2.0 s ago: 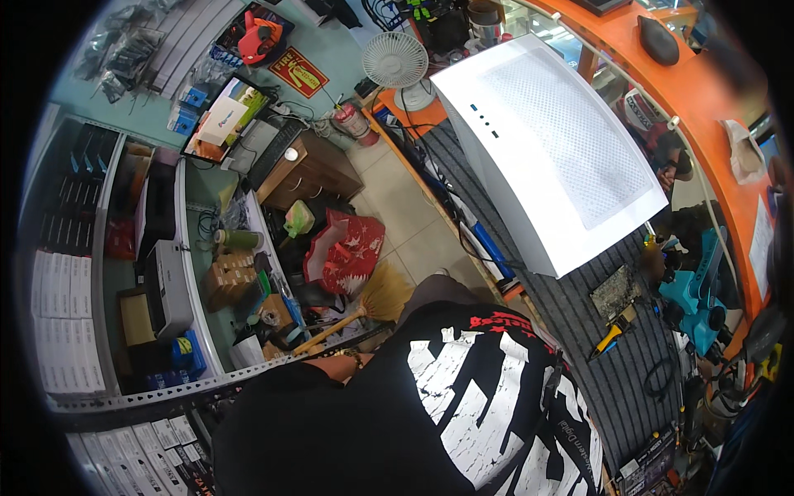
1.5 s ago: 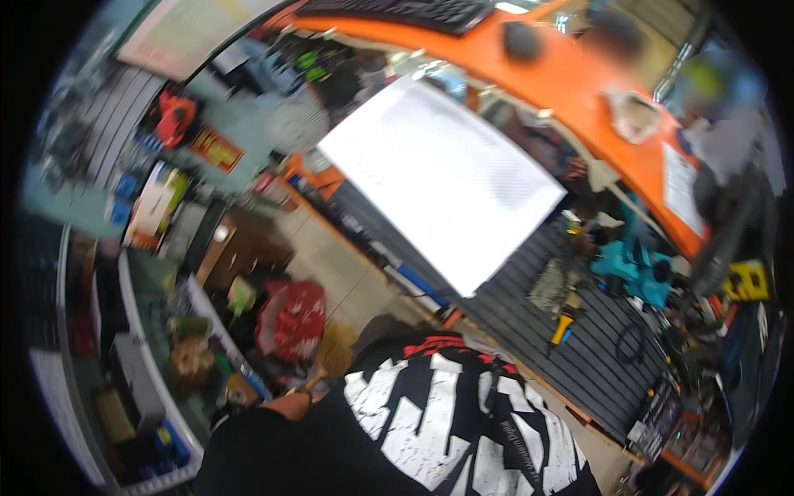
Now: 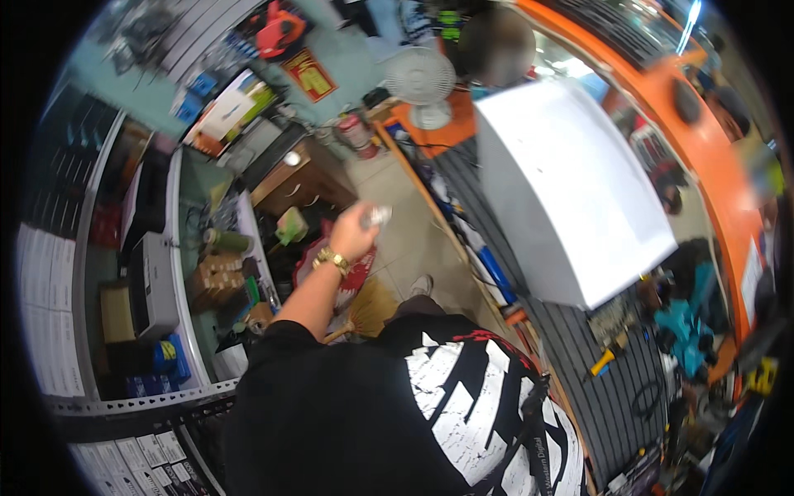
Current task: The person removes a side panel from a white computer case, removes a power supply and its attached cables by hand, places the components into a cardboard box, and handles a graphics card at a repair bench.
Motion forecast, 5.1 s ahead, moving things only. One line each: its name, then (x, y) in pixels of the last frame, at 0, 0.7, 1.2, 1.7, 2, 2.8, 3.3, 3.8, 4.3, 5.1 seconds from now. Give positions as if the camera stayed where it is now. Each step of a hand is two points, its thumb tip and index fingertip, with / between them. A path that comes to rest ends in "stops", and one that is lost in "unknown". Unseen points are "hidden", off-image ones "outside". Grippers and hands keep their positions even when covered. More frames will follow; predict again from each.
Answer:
white computer case: (571, 192) (571, 192) (571, 192) (571, 192) (571, 192) (571, 192) (571, 192) (571, 192) (600, 232) (575, 241)
crumpled white tissue: (378, 216) (273, 185) stops
black cables with plugs: hidden (448, 151) (448, 151) (448, 151) (454, 164) (459, 216) (433, 191) (401, 136) (421, 137) (433, 141)
left hand: (371, 227)/(370, 208) (274, 191)/(268, 185) (283, 186)/(272, 174) (417, 175)/(423, 163) (445, 165)/(445, 161) (441, 211)/(454, 206) (418, 189)/(418, 202) (388, 154)/(386, 157) (423, 153)/(412, 176) (436, 155)/(434, 176)
right hand: (522, 391)/(520, 392) (492, 355)/(492, 361) (471, 343)/(472, 348) (503, 309)/(517, 301) (502, 308)/(506, 308) (490, 287)/(490, 281) (463, 219)/(465, 212) (483, 231)/(490, 223) (667, 225)/(686, 225) (617, 201)/(628, 234)

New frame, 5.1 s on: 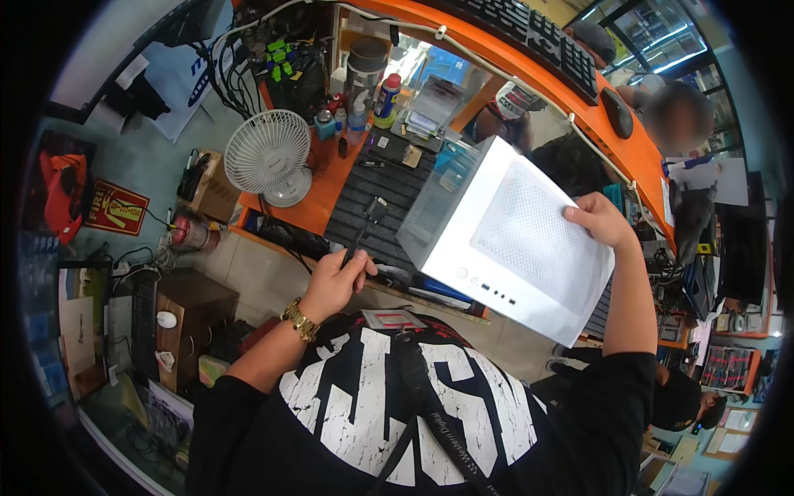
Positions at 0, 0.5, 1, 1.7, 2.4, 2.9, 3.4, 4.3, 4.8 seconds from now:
white computer case: (511, 238) (489, 287) (542, 307) (496, 314) (494, 300) (467, 272) (474, 262) (475, 240) (464, 229)
black cables with plugs: (355, 242) (314, 230) (304, 234) (355, 262) (306, 277) (292, 267) (301, 269) (323, 251) (335, 235)
left hand: (363, 252)/(371, 273) (322, 240)/(332, 264) (313, 246)/(319, 273) (362, 266)/(375, 272) (408, 287)/(403, 310) (396, 259)/(389, 299) (403, 257)/(402, 292) (326, 261)/(333, 260) (334, 244)/(340, 243)
right hand: (562, 212)/(572, 227) (551, 280)/(560, 302) (613, 311)/(596, 315) (593, 345)/(583, 332) (583, 304)/(574, 296) (550, 222)/(539, 217) (545, 207)/(537, 210) (510, 168)/(504, 172) (506, 193)/(501, 192)

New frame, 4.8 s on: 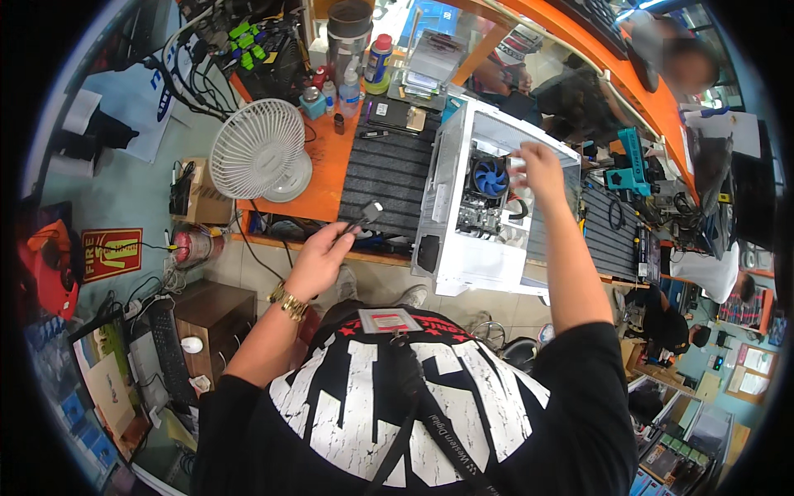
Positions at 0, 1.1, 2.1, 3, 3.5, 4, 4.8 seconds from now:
black cables with plugs: (351, 227) (368, 239) (379, 245) (394, 223) (375, 245) (380, 249) (390, 245)
left hand: (351, 236)/(357, 233) (353, 242)/(371, 249) (379, 257)/(378, 251) (378, 225)/(383, 219) (178, 60)/(170, 69) (187, 53)/(181, 65) (244, 92)/(245, 85)
right hand: (525, 149)/(518, 148) (409, 253)/(405, 241) (392, 248)/(392, 236) (410, 227)/(403, 222) (404, 241)/(398, 237) (402, 247)/(396, 242) (407, 240)/(401, 234)

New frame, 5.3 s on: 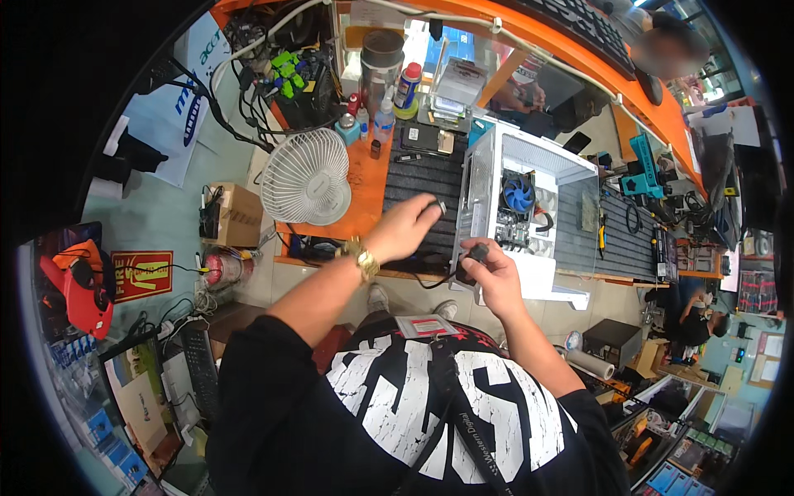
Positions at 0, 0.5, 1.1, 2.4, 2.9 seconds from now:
black cables with plugs: (452, 270) (494, 265) (494, 273) stops
left hand: (438, 211)/(435, 205) (455, 182)/(446, 182) (464, 163)/(454, 163) stops
right hand: (466, 259)/(462, 251) (487, 265)/(495, 256) (486, 269)/(492, 261) stops

